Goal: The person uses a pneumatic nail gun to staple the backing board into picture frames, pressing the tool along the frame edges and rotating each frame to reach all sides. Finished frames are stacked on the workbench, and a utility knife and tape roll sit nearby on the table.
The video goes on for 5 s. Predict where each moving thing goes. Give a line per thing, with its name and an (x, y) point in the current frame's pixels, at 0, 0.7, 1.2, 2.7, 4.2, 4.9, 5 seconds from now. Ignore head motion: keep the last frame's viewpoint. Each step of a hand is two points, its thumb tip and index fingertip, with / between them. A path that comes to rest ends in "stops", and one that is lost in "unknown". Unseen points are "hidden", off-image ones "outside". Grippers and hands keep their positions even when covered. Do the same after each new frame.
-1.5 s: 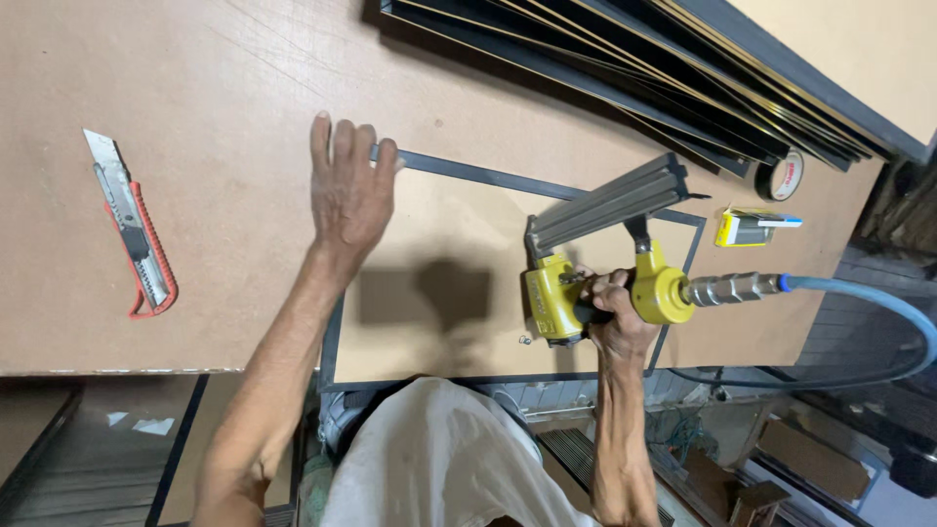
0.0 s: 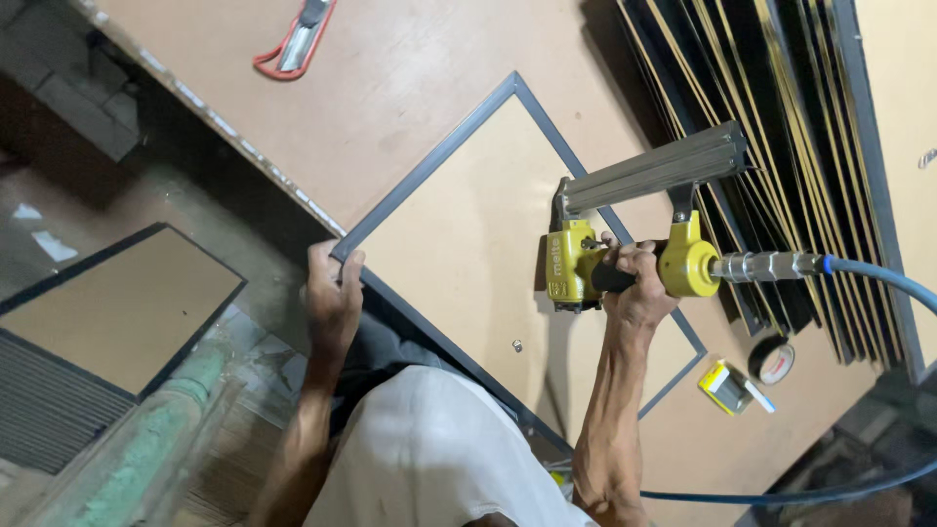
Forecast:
yellow pneumatic nail gun with air hose: (618, 242) (625, 233) (626, 234) (651, 227) (616, 145) (506, 211) (510, 209)
black picture frame with tan backing board: (515, 278) (512, 279) (517, 278) (517, 283) (530, 262) (516, 280) (518, 281)
left hand: (359, 252)/(346, 248) (382, 260)/(386, 252) (386, 268)/(388, 260) (388, 274)/(396, 264) (401, 222)/(363, 223) (401, 210)/(360, 207) (405, 200)/(363, 201)
right hand: (635, 253)/(641, 261) (646, 246)/(647, 256) (646, 248)/(646, 259) (684, 236)/(687, 245) (623, 175)/(631, 153) (524, 256)/(537, 248) (525, 259)/(539, 253)

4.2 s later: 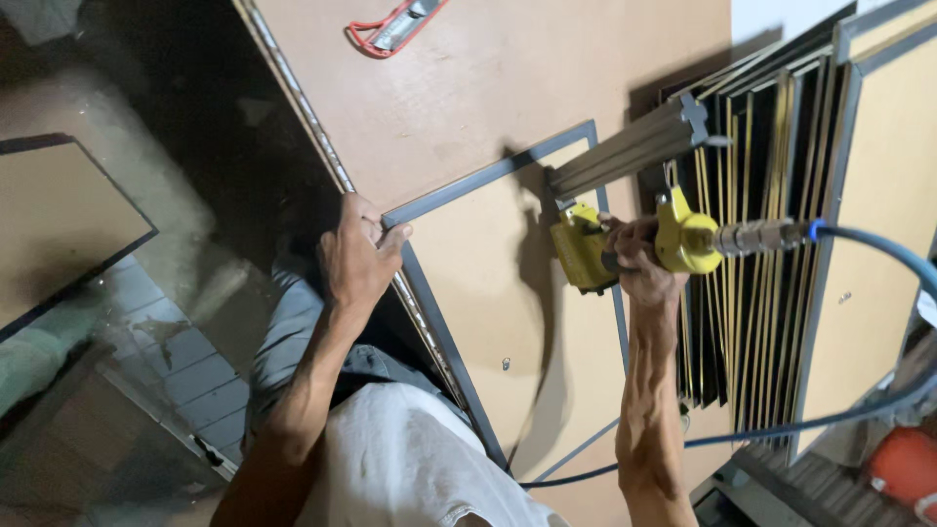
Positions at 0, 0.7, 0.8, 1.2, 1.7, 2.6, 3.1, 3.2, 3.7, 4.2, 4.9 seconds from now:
yellow pneumatic nail gun with air hose: (622, 220) (524, 250) (528, 250) (521, 273) (517, 240) (520, 233) (645, 212) (650, 206) (644, 199) (645, 202) (582, 238)
black picture frame with tan backing board: (524, 300) (513, 315) (514, 316) (516, 319) (506, 320) (514, 325) (535, 306) (536, 305) (535, 296) (533, 295) (526, 302)
left hand: (408, 229)/(373, 219) (415, 217)/(376, 202) (423, 209)/(380, 197) (414, 219)/(380, 185) (416, 235)/(361, 181) (417, 237)/(358, 168) (462, 201)/(448, 181) (463, 199)/(445, 189) (462, 210)/(442, 203) (462, 212)/(441, 205) (466, 207)/(447, 200)
right hand: (621, 246)/(633, 230) (530, 295)/(544, 291) (530, 298)/(544, 296) (521, 315)/(533, 306) (535, 276)/(532, 257) (525, 271)/(533, 266) (651, 240)/(652, 241) (647, 233)/(659, 234) (649, 227)/(661, 229) (642, 232)/(658, 237) (581, 273)/(592, 273)

